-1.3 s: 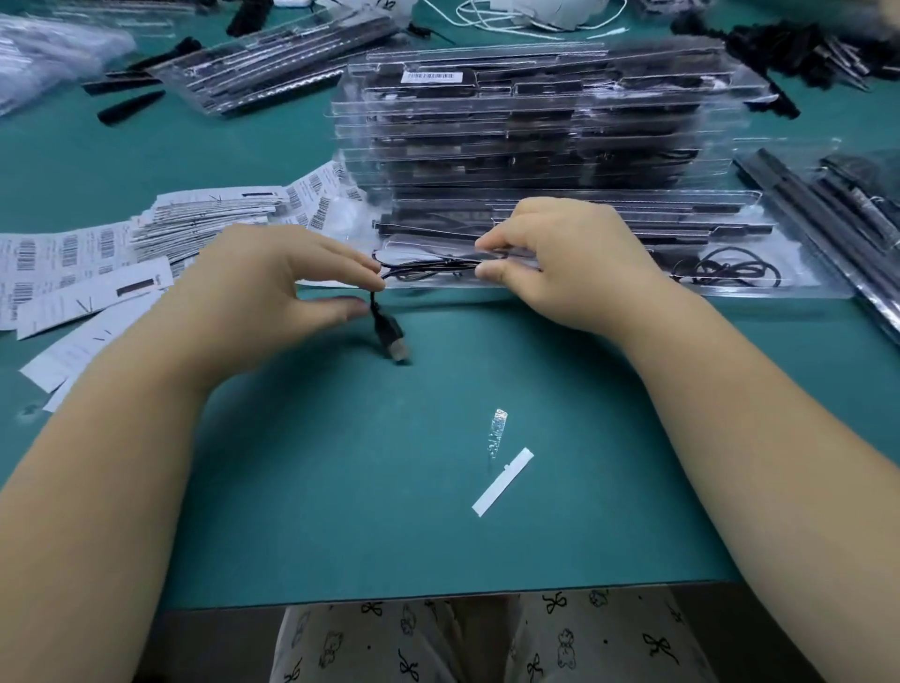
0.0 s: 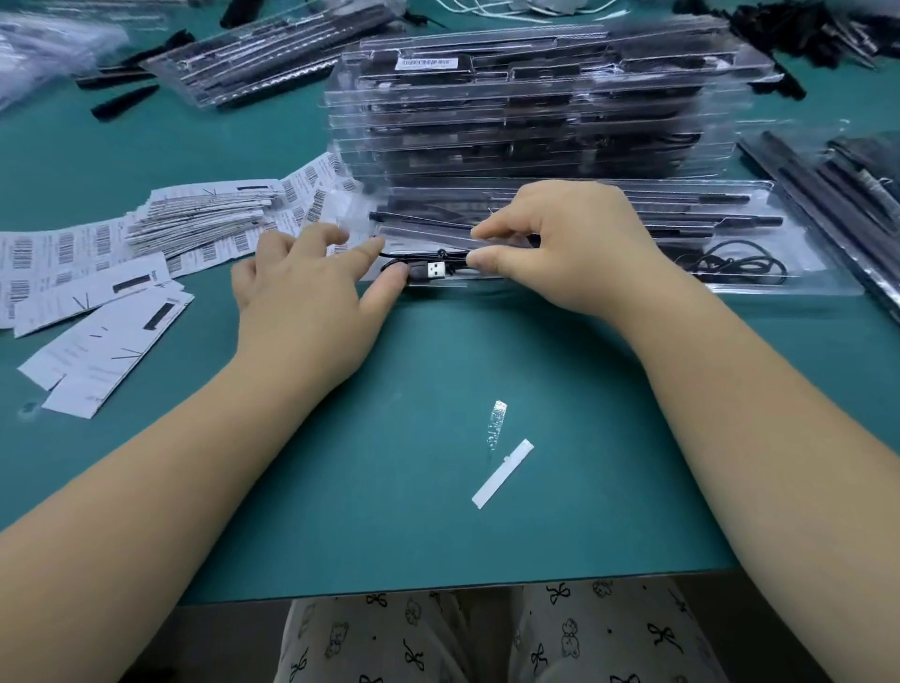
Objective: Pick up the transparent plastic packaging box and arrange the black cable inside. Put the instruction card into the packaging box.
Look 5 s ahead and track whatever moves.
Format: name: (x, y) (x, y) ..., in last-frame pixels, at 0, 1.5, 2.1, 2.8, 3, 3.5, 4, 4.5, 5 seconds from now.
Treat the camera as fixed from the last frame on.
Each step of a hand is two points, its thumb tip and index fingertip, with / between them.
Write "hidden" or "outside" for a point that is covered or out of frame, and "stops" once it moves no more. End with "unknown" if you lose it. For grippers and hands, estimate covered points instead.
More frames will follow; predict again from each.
coiled black USB cable: (433, 265) (433, 271) (412, 275) stops
white instruction card: (214, 189) (214, 189) (214, 189) (246, 200) (248, 191) (414, 276) (377, 269) (362, 258) (375, 264)
left hand: (398, 260)/(379, 230) (396, 297)/(408, 253) (390, 297)/(382, 297) (210, 220)/(223, 183) (208, 186)/(226, 192) (382, 273)/(390, 276) (389, 287)/(391, 251) (382, 269)/(383, 251) (385, 266)/(386, 250)
right hand: (463, 241)/(460, 226) (461, 283)/(456, 247) (462, 289)/(436, 246) (461, 289)/(434, 251) (457, 314)/(429, 250) (471, 259)/(437, 240) (462, 282)/(445, 246) (464, 291)/(449, 247) (465, 262)/(449, 244)

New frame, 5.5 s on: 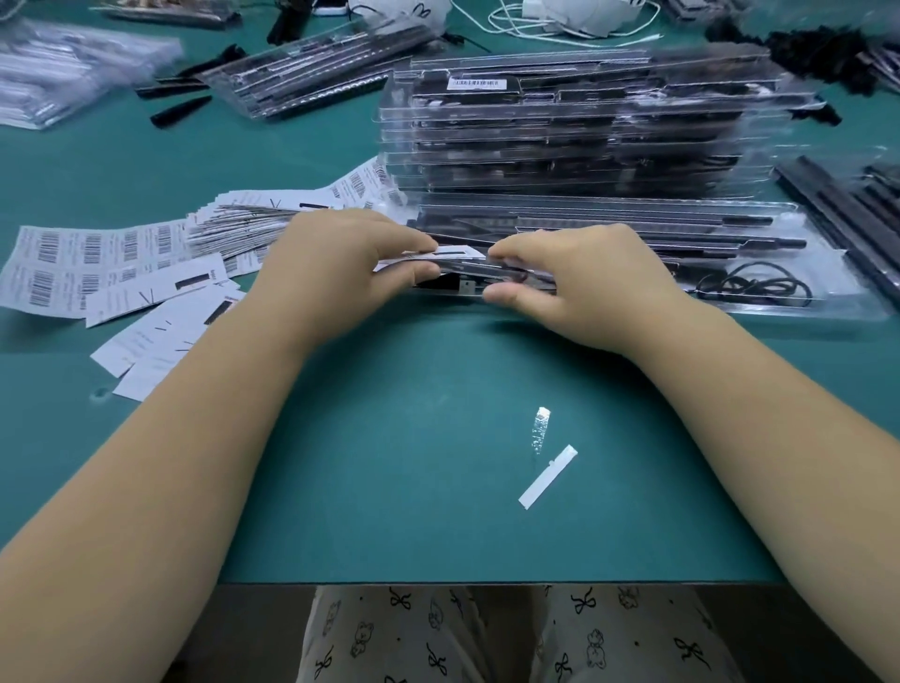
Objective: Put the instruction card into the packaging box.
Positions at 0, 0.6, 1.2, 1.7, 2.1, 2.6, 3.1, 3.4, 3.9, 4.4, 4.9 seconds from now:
transparent plastic packaging box with black parts: (630, 256) (633, 253) (651, 251) (664, 250) (667, 247) (663, 250) (639, 256) (635, 259) (630, 262) (626, 263) (618, 262)
white instruction card: (429, 256) (472, 272) (479, 283) (482, 285) (474, 269) (468, 276) (453, 275) (454, 277) (453, 281) (458, 282) (460, 286)
left hand: (440, 262)/(433, 242) (434, 253)/(442, 266) (431, 280)/(433, 284) (417, 282)/(425, 296) (462, 274)/(437, 300) (445, 250)/(448, 240) (429, 281)/(422, 247) (438, 283)/(430, 247) (442, 282)/(440, 244) (436, 299)/(445, 255) (427, 287)/(384, 277)
right hand: (481, 274)/(479, 245) (500, 244)/(487, 243) (499, 243)/(486, 246) (499, 248)/(487, 255) (498, 250)/(487, 255) (487, 279)/(484, 262) (497, 266)/(487, 252) (495, 269)/(486, 256) (491, 275)/(484, 259) (489, 300)/(480, 260) (496, 293)/(488, 267)

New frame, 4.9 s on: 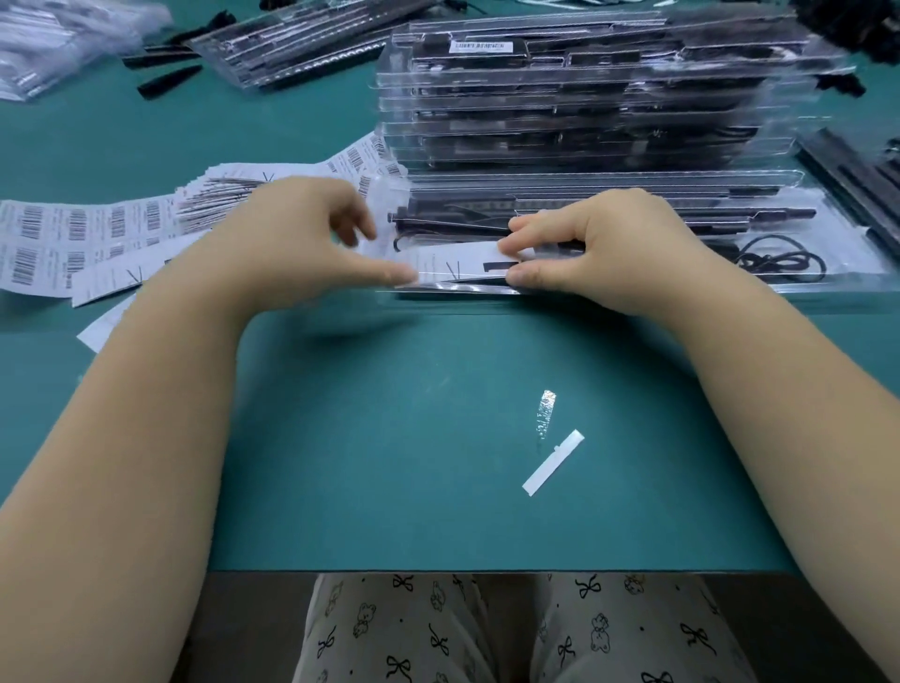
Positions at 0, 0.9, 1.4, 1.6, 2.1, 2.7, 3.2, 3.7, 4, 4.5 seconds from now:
white instruction card: (461, 263) (462, 259) (464, 257) (465, 266) (460, 267) (460, 258) (461, 254) (461, 237) stops
left hand: (427, 265)/(382, 254) (396, 254)/(405, 275) (367, 228)/(399, 263) (419, 272)/(399, 279) (409, 261)/(338, 273) (407, 272)/(372, 278) (395, 254)/(387, 264) (385, 233)/(390, 227) (387, 237)/(390, 226) (391, 228)/(389, 228)
right hand: (500, 271)/(491, 244) (510, 271)/(511, 249) (503, 263)/(500, 242) (504, 276)/(499, 250) (495, 239)/(510, 231) (493, 248)/(499, 243) (480, 271)/(491, 244) (489, 260)/(500, 232) (489, 264)/(495, 228) (484, 265)/(490, 233)

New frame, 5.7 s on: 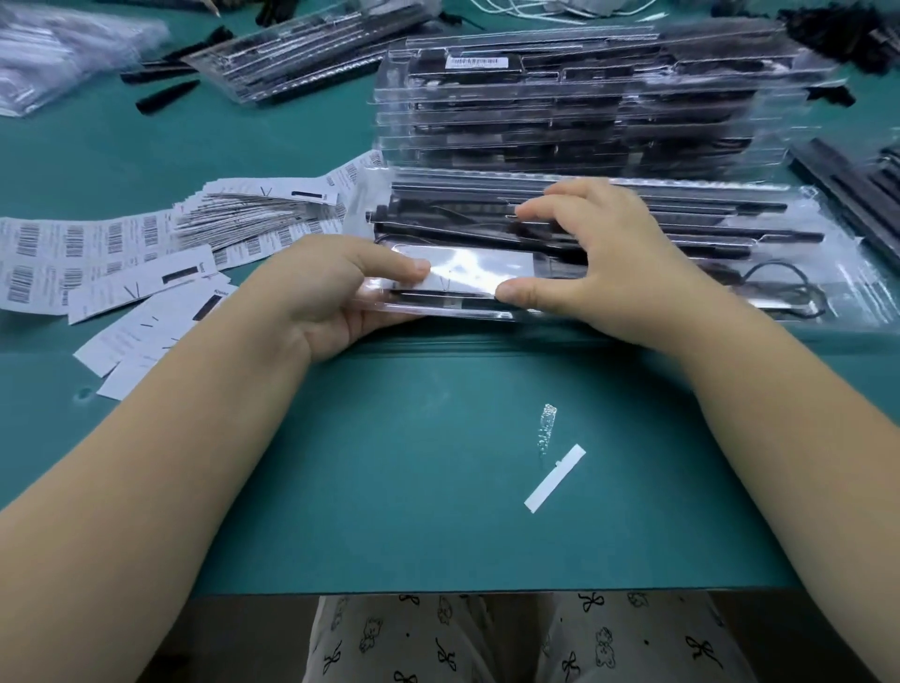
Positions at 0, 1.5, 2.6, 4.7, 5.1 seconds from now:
transparent plastic packaging box with black parts: (612, 251) (597, 298) (596, 301) (639, 211) (529, 193)
coiled black USB cable: (443, 299) (410, 316) (423, 310) hidden (370, 137)
white instruction card: (461, 270) (468, 341) (479, 341) stops
small barcode label: hidden (354, 160) (350, 191) outside outside
long white label backing sheet: (366, 197) (453, 205) (525, 215) (640, 210) (640, 210)
left hand: (426, 275)/(425, 263) (312, 205)/(326, 215) (342, 198)/(355, 201) (412, 194)/(467, 162) outside/(320, 25)
right hand: (493, 287)/(506, 201) (453, 378)/(461, 339) (336, 194)/(347, 186) outside outside

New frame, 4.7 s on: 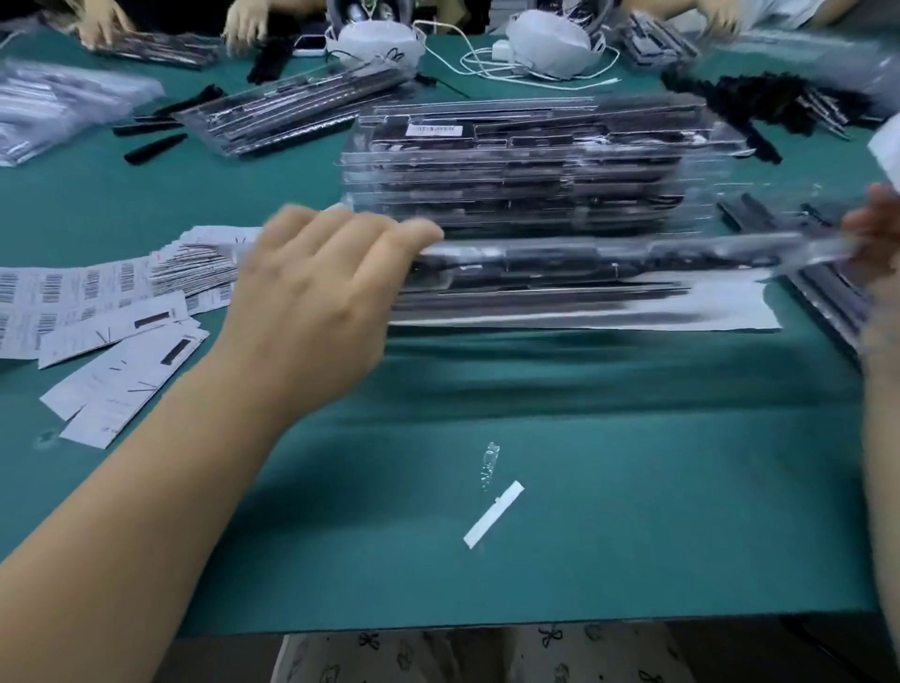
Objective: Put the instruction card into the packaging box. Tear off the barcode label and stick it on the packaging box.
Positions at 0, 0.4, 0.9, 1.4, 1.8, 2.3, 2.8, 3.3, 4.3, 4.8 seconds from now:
transparent plastic packaging box with black parts: (577, 263) (472, 249) (423, 387) (418, 393) (418, 393) (418, 393) (421, 390) (413, 385) stops
coiled black USB cable: hidden (324, 203) (292, 341) (278, 343) stops
small barcode label: (887, 148) (811, 181) (628, 239) (563, 282) (565, 287) (531, 243) (545, 238) (551, 275) (554, 305) (555, 313)
left hand: (361, 253)/(412, 224) (309, 80)/(284, 107) (330, 275)/(321, 291) (547, 271)/(530, 299) (551, 270)/(538, 301) (504, 252)/(515, 255) (509, 244)/(524, 248) (523, 272)/(535, 279) (536, 290)/(539, 309) (537, 298)/(532, 308)
right hand: outside (830, 200)/(840, 201) (657, 243)/(662, 226) (585, 277)/(587, 260) (591, 258)/(588, 259) (627, 311)/(636, 310) (632, 325)/(634, 310) (631, 312)/(626, 312) (581, 303)/(597, 323) (577, 309)/(585, 331)

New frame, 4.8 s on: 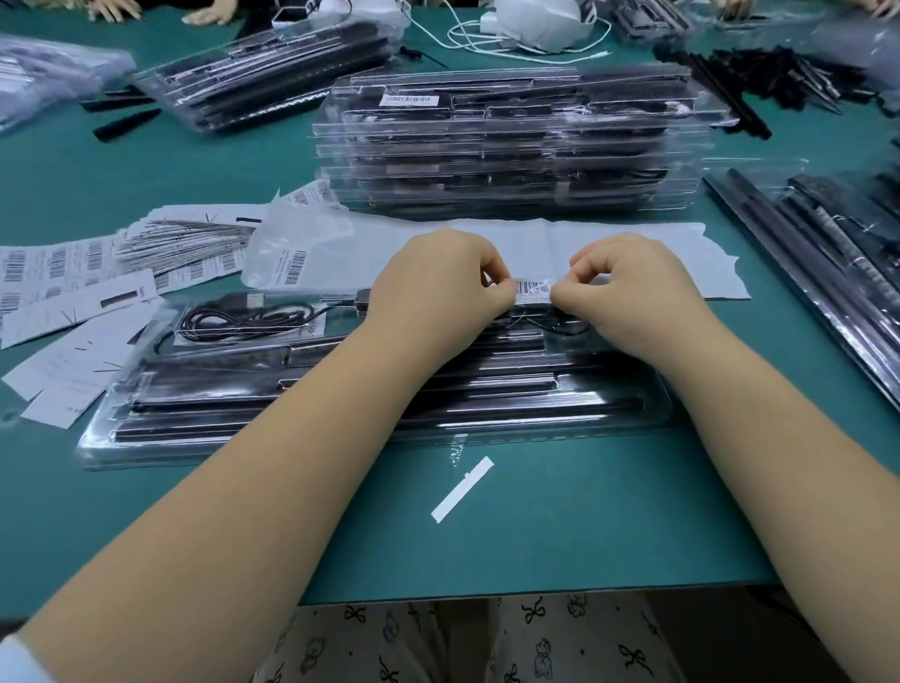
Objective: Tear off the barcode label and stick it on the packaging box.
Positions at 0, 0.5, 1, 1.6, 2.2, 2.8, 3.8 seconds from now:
small barcode label: (532, 289) (521, 289) (514, 289) (489, 292) (530, 293) (529, 295) (521, 294)
left hand: (513, 273)/(508, 284) (498, 261)/(493, 267) (522, 294)/(511, 280) (454, 274)/(479, 274) (525, 286)/(487, 285) (525, 277)/(488, 290) (506, 264)/(484, 286)
right hand: (554, 285)/(562, 307) (533, 266)/(550, 273) (525, 280)/(541, 274) (498, 371)/(470, 271) (547, 262)/(556, 300) (528, 271)/(524, 283) (528, 280)/(527, 280)

